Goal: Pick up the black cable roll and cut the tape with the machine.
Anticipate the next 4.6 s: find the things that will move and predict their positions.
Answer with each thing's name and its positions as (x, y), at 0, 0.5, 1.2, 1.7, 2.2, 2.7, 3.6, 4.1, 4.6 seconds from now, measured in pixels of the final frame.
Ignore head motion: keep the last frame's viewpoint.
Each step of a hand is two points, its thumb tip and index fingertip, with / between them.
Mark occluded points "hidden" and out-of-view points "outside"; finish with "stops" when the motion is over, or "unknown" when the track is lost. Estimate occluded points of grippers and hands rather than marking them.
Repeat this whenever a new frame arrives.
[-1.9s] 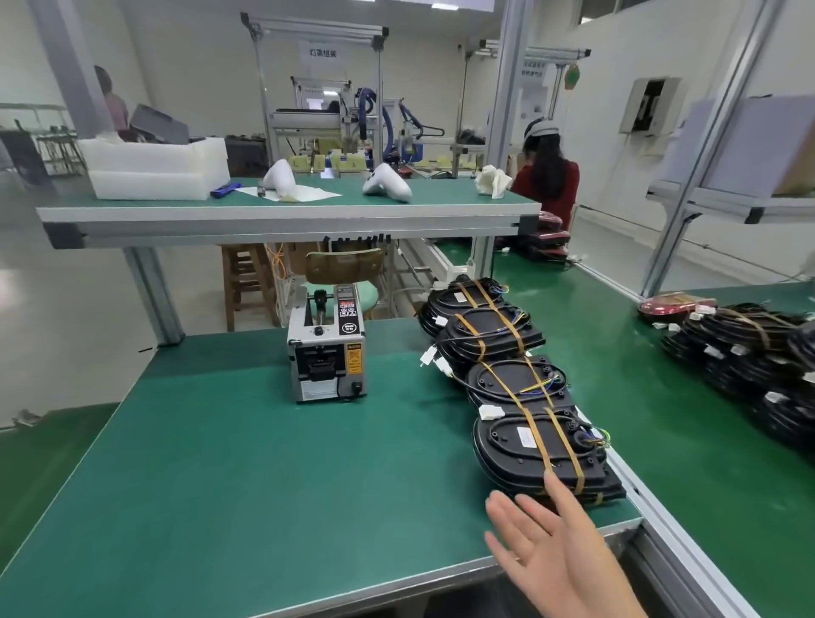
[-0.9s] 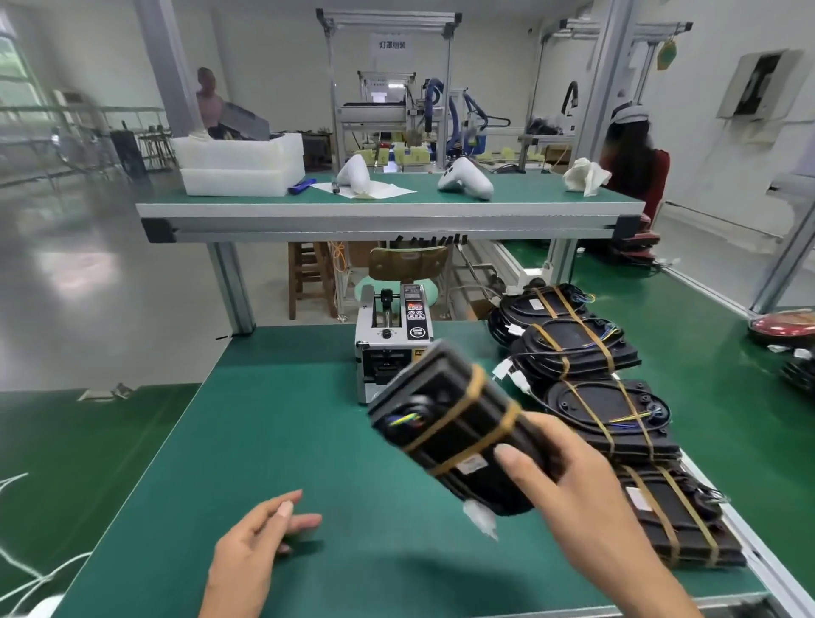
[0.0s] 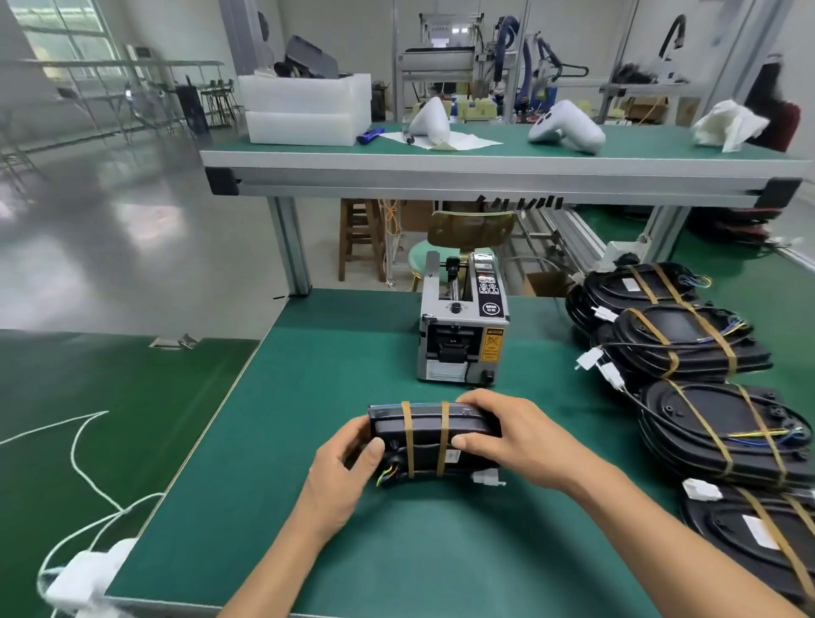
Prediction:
black oval cable unit with tan bands: (430, 441) (416, 439) (412, 441) (415, 442) (391, 455) (386, 457) (381, 461) (379, 455) (404, 451)
left hand: (383, 439)/(382, 416) (364, 438)/(373, 422) (369, 437)/(377, 416) (371, 438)/(379, 418) (380, 439)/(384, 414) (380, 439)/(384, 415) (381, 443)/(383, 417) (385, 448)/(385, 426) (383, 451)/(385, 426)
right hand: (455, 437)/(458, 413) (468, 356)/(459, 358) (460, 345)/(461, 350) (460, 358)/(459, 358) (382, 428)/(377, 444) (379, 429)/(374, 443) (379, 429)/(377, 442) (386, 415)/(398, 415) (439, 363)/(444, 362)

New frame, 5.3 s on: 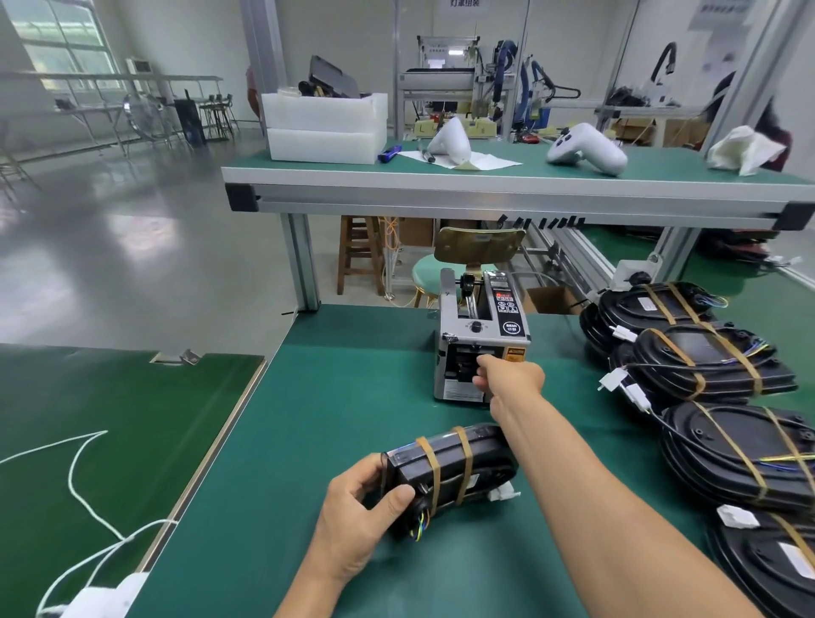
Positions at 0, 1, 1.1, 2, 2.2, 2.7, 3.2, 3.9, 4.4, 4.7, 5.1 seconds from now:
black oval cable unit with tan bands: (448, 471) (451, 470) (453, 471) (450, 471) (449, 470) (448, 470) (448, 470) (445, 469) (443, 468) (429, 448) (416, 451)
left hand: (412, 473)/(410, 449) (414, 478)/(411, 453) (417, 486)/(412, 458) (414, 482)/(409, 455) (415, 481)/(411, 456) (415, 482)/(410, 454) (415, 483)/(410, 455) (416, 482)/(410, 456) (405, 473)/(411, 447) (406, 487)/(393, 439) (407, 475)/(399, 450)
right hand: (481, 363)/(488, 368) (505, 418)/(503, 428) (497, 424)/(495, 436) (484, 433)/(489, 450) (488, 437)/(489, 452) (487, 437)/(485, 449) (487, 440)/(493, 452) (472, 422)/(497, 415) (481, 407)/(478, 426) (443, 394)/(469, 373) (495, 357)/(483, 365)

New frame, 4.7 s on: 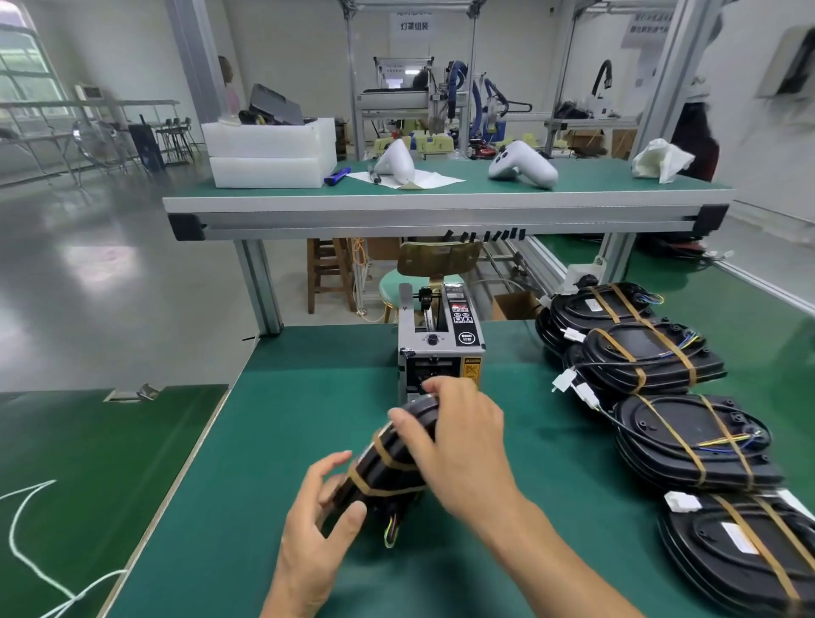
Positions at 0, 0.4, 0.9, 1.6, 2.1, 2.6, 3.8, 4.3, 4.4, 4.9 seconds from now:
left hand: (366, 508)/(354, 459) (367, 496)/(361, 470) (367, 497)/(357, 466) (370, 500)/(362, 467) (374, 503)/(365, 470) (375, 504)/(365, 471) (378, 508)/(367, 470) (380, 508)/(371, 471) (380, 507)/(371, 470) (378, 516)/(347, 448)
right hand: (396, 410)/(424, 386) (449, 369)/(438, 378) (445, 387)/(438, 396) (438, 398)/(439, 401) (414, 420)/(422, 439) (414, 421)/(417, 434) (422, 427)/(429, 417) (393, 432)/(418, 405) (392, 435)/(418, 396) (337, 481)/(386, 387)

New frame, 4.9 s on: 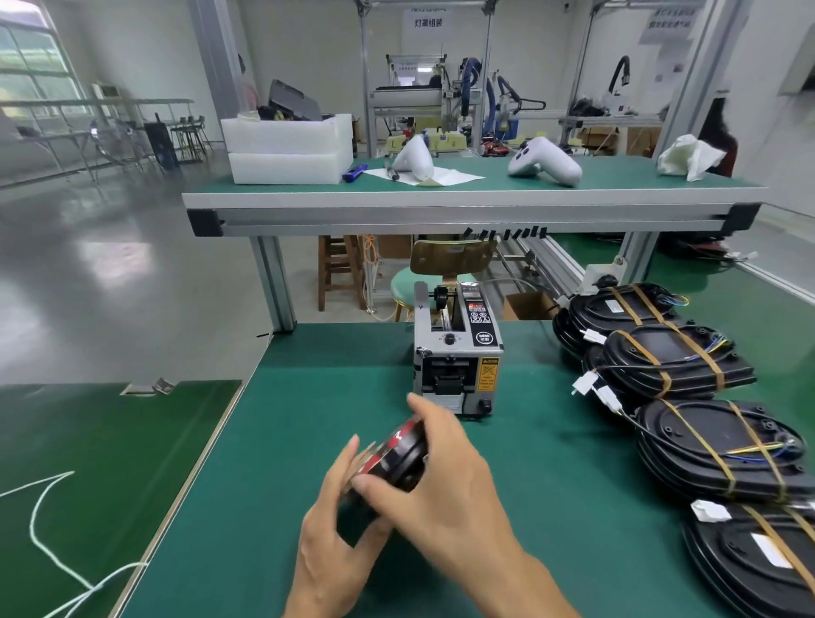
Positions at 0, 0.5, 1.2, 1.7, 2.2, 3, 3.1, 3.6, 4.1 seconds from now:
black oval cable unit with tan bands: (395, 461) (382, 471) (375, 492) (372, 501) (366, 506) (358, 511) stops
left hand: (394, 517)/(362, 448) (387, 507)/(366, 454) (373, 568)/(339, 486) (364, 576)/(327, 495) (364, 559)/(329, 491) (363, 566)/(330, 495) (363, 566)/(330, 495) stops
right hand: (356, 482)/(405, 387) (341, 510)/(363, 432) (461, 381)/(452, 389) (455, 376)/(454, 374) (396, 453)/(398, 463) (371, 471)/(372, 480) stops

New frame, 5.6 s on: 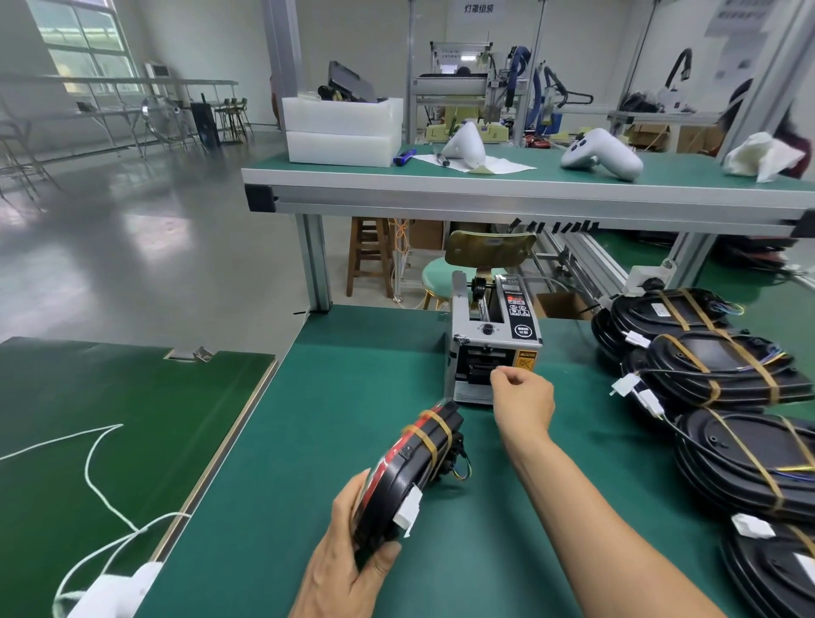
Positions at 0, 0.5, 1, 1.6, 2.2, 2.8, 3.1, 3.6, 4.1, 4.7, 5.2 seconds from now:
left hand: (398, 545)/(367, 467) (400, 547)/(367, 467) (400, 543)/(369, 465) (401, 548)/(370, 467) (401, 545)/(371, 467) (402, 547)/(372, 467) (403, 544)/(372, 466) (403, 550)/(373, 469) (404, 545)/(374, 467) (401, 545)/(371, 466) (410, 552)/(402, 540)
right hand: (499, 375)/(489, 373) (491, 370)/(485, 368) (472, 397)/(471, 400) (456, 405)/(468, 420) (455, 407)/(460, 416) (453, 408)/(461, 418) (452, 409)/(461, 416) (454, 413)/(461, 405) (454, 401)/(459, 408) (449, 398)/(448, 391) (423, 445)/(438, 379)

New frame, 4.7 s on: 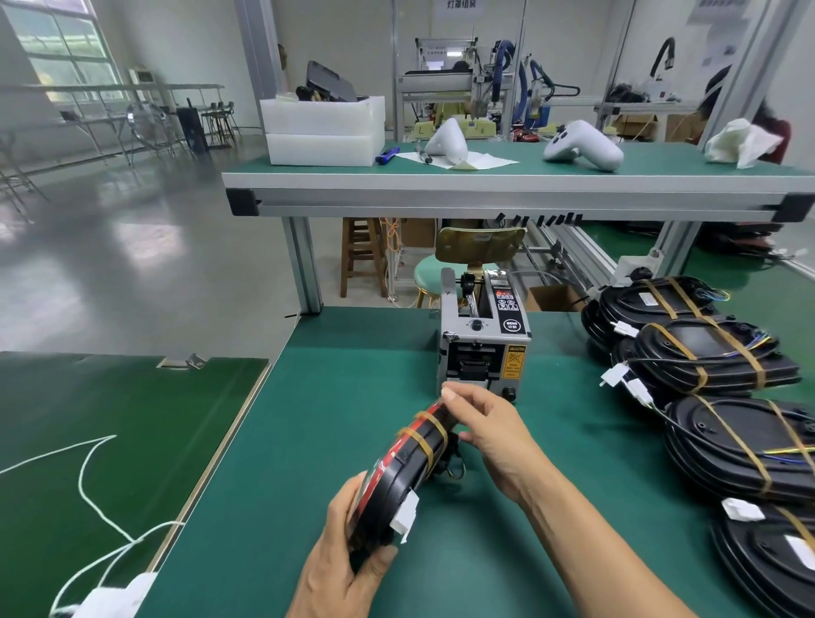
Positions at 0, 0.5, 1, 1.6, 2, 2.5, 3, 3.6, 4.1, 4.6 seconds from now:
black oval cable unit with tan bands: (402, 475) (413, 475) (395, 492) (386, 490) (389, 491) (392, 490) (396, 491) (393, 499) stops
left hand: (393, 544)/(362, 466) (404, 551)/(396, 539) (395, 574)/(374, 480) (401, 562)/(370, 478) (384, 552)/(346, 487) (400, 556)/(364, 474) (401, 550)/(373, 475) (400, 550)/(374, 480) stops
right hand: (438, 395)/(438, 388) (412, 444)/(427, 377) (376, 492)/(392, 405) (495, 378)/(488, 369) (486, 370)/(474, 373) (477, 362)/(475, 359) (433, 408)/(437, 420) (416, 433)/(421, 444) stops

